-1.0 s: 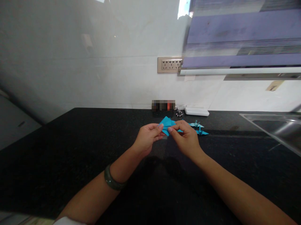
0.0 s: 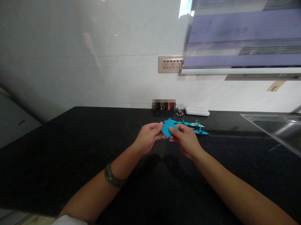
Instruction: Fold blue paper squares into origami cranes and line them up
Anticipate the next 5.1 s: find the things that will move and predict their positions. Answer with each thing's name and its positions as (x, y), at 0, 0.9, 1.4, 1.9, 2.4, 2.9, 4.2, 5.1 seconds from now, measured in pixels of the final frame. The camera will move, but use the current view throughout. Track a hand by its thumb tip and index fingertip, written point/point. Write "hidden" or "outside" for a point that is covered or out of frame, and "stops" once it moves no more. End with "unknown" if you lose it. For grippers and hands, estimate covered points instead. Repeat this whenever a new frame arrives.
folded blue origami paper: (168, 129) (168, 128) (167, 128) (168, 129) (168, 129) (166, 128) (167, 130) (168, 137)
left hand: (163, 123)/(166, 128) (161, 124)/(163, 125) (163, 125)/(163, 122) (165, 125)/(170, 129) (169, 127)/(170, 130) (169, 129)/(169, 129) (165, 125)/(166, 130) (170, 133)/(169, 136)

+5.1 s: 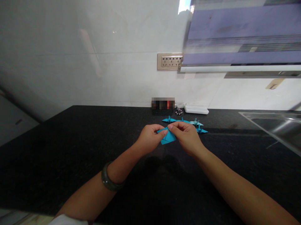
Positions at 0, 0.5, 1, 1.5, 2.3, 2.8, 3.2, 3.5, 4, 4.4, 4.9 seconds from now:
folded blue origami paper: (167, 136) (168, 134) (164, 128) (165, 129) (169, 134) (169, 135) (170, 135) (174, 129) (169, 132) (172, 133) (170, 135)
left hand: (169, 131)/(168, 135) (168, 132)/(166, 136) (164, 127)/(164, 131) (166, 130)/(165, 132) (170, 135)/(168, 137) (170, 133)/(168, 137) (169, 134)/(170, 136) (168, 136)/(172, 135) (172, 132)/(171, 137) (173, 135)/(172, 138) (172, 140)/(173, 145)
right hand: (169, 126)/(169, 129) (171, 124)/(170, 128) (166, 130)/(168, 134) (167, 130)/(168, 133) (167, 130)/(169, 133) (170, 125)/(171, 133) (170, 125)/(171, 132) (176, 120)/(178, 129) (167, 128)/(169, 130) (176, 119)/(176, 130) (172, 135)/(170, 132)

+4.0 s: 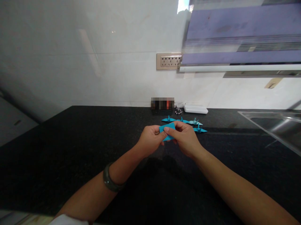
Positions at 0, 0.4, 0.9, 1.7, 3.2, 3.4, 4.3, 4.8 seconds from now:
folded blue origami paper: (168, 132) (171, 133) (169, 135) (165, 128) (161, 131) stops
left hand: (171, 132)/(170, 137) (172, 135)/(171, 138) (172, 139)/(172, 145) (164, 125)/(165, 125) (162, 123)/(162, 126) (162, 123)/(163, 123) (162, 123)/(162, 125) (162, 124)/(160, 126)
right hand: (167, 128)/(168, 130) (175, 119)/(175, 130) (171, 135)/(169, 132) (167, 129)/(169, 127) (168, 135)/(161, 130) (168, 135)/(161, 130) (168, 136)/(162, 130) (170, 129)/(166, 127)

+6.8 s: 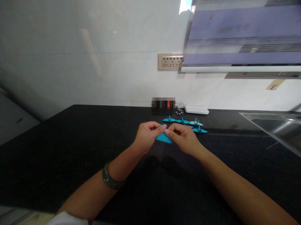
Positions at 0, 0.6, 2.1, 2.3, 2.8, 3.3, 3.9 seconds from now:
folded blue origami paper: (164, 135) (162, 132) (165, 131) (165, 133) (166, 130) (170, 128) (169, 128)
left hand: (167, 127)/(165, 131) (164, 125)/(162, 128) (169, 133)/(168, 129) (168, 132)/(169, 128) (166, 127)/(167, 125) stops
right hand: (166, 131)/(170, 137) (167, 132)/(166, 135) (171, 130)/(165, 126) (172, 131)/(164, 126) (170, 128)/(170, 122) (172, 126)/(167, 125) (172, 127)/(173, 122)

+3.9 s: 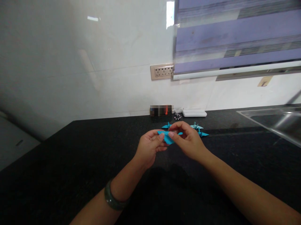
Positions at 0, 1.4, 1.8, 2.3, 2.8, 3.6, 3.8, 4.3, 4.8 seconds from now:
folded blue origami paper: (167, 137) (170, 129) (167, 137) (165, 132) (165, 132) (165, 134) (167, 137) (164, 136) (164, 138)
left hand: (166, 134)/(164, 133) (166, 136)/(166, 134) (163, 133)/(165, 136) (156, 128)/(163, 133) (162, 133)/(163, 134) (166, 135)/(164, 135) (168, 138)/(166, 137) (163, 134)/(164, 135) (164, 136)/(164, 137)
right hand: (170, 135)/(170, 130) (172, 130)/(169, 127) (170, 136)/(171, 129) (170, 138)/(166, 137) (169, 137)/(166, 138) (170, 133)/(170, 130) (170, 134)/(169, 131) (166, 137)/(167, 137) (166, 139)/(166, 142)

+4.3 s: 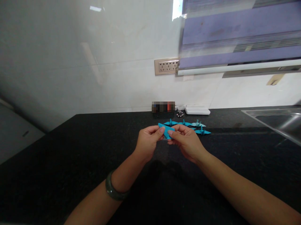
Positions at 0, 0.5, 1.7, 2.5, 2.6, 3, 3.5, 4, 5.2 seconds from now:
folded blue origami paper: (166, 131) (166, 133) (166, 139) (165, 138) (165, 138) (165, 138) (168, 135) (164, 140) (167, 136)
right hand: (169, 132)/(170, 132) (168, 134)/(168, 137) (164, 141)/(167, 146) (164, 141)/(165, 144) (164, 140)/(165, 144) (164, 140)/(169, 146) (167, 136)/(170, 142) (163, 142)/(170, 148) (167, 137)/(172, 143)

